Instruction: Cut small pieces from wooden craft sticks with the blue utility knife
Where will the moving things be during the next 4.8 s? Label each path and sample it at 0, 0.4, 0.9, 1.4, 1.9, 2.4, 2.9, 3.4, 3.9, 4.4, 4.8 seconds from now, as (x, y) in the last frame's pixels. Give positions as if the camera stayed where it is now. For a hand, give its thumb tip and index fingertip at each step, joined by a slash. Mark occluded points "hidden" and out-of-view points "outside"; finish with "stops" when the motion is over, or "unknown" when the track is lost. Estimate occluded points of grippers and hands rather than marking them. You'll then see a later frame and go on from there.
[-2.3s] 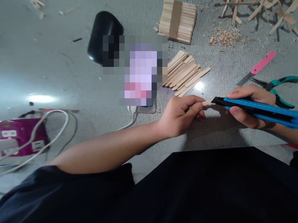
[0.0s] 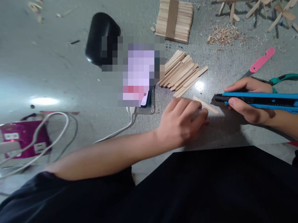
blue utility knife: (258, 101) (256, 103) (254, 107) (254, 111) (255, 109) (256, 103) (256, 102) (257, 108) (256, 111) (257, 107) (255, 109)
wooden craft stick: (205, 105) (209, 104) (211, 103) (211, 103) (210, 104) (211, 103) (212, 104) stops
left hand: (207, 120)/(205, 112) (210, 141)/(218, 111) (210, 137)/(220, 109) (211, 137)/(220, 109) (211, 137)/(220, 110) (210, 136)/(219, 110) (209, 136)/(220, 111) (208, 126)/(218, 114) (206, 123)/(217, 116) stops
right hand: (225, 101)/(224, 94) (223, 105)/(221, 99) (222, 108)/(219, 100) (223, 111)/(217, 103) (222, 108)/(217, 104) (216, 112)/(220, 103) (220, 122)/(221, 105) (226, 107)/(224, 105) (228, 111)/(225, 109) (234, 107)/(228, 103) (229, 109)/(225, 108)

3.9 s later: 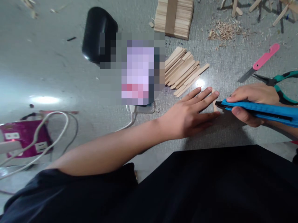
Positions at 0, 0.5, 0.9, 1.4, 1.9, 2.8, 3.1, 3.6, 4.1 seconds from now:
right hand: (231, 110)/(227, 108) (236, 106)/(230, 102) (231, 108)/(227, 107) (230, 110)/(227, 108) (232, 108)/(229, 106) (231, 108)/(228, 105) (231, 108)/(228, 105) (231, 111)/(228, 110) (231, 110)/(228, 108)

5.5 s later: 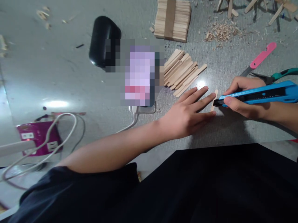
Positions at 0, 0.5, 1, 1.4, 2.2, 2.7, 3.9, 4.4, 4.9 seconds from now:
blue utility knife: (257, 95) (257, 93) (256, 99) (256, 102) (255, 107) (255, 106) (255, 117) (253, 94) (254, 106)
wooden craft stick: (214, 102) (214, 102) (214, 102) (215, 102) (213, 102) (213, 102) (213, 102) (217, 106) (211, 109)
left hand: (207, 119)/(216, 113) (207, 120)/(216, 113) (207, 120)/(216, 113) (207, 120)/(216, 114) (207, 119)/(215, 113) (207, 120)/(216, 113) (207, 118)/(215, 113) (209, 125)/(218, 117) (213, 127)/(215, 97)
right hand: (222, 101)/(228, 102) (223, 98)/(228, 100) (225, 103)/(227, 103) (226, 107)/(227, 105) (225, 110)/(224, 107) (223, 109)/(221, 107) (223, 110)/(228, 113) (221, 105)/(226, 108) (222, 112)/(225, 110)

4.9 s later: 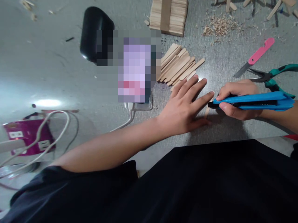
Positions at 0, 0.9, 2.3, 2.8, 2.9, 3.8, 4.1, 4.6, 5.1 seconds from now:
blue utility knife: (251, 102) (252, 94) (253, 110) (254, 103) (254, 103) (253, 99) (253, 98) (252, 86) (252, 106)
wooden craft stick: (209, 106) (209, 105) (209, 103) (211, 98) stops
left hand: (211, 124)/(212, 94) (210, 122)/(214, 94) (212, 120)/(209, 94) (208, 125)/(216, 104) stops
right hand: (220, 108)/(223, 106) (217, 101)/(221, 102) (220, 110)/(223, 108) (222, 100)/(226, 102) (222, 101)/(225, 101) unknown

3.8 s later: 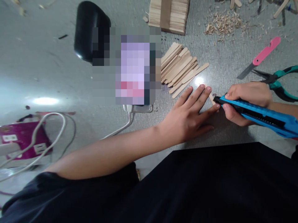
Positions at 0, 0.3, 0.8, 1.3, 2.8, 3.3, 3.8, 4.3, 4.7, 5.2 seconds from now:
blue utility knife: (258, 103) (258, 102) (258, 89) (257, 110) (256, 107) (256, 106) (255, 102) (255, 106) stops

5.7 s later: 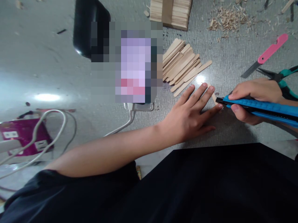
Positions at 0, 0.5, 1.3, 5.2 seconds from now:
blue utility knife: (260, 108) (259, 121) (245, 133) (245, 134)
left hand: (212, 127)/(220, 106) (211, 127)/(219, 106) (211, 126)/(217, 107) (212, 125)/(215, 108)
right hand: (230, 107)/(230, 103) (228, 112)/(229, 110) (227, 118)/(230, 122) (224, 118)/(227, 121)

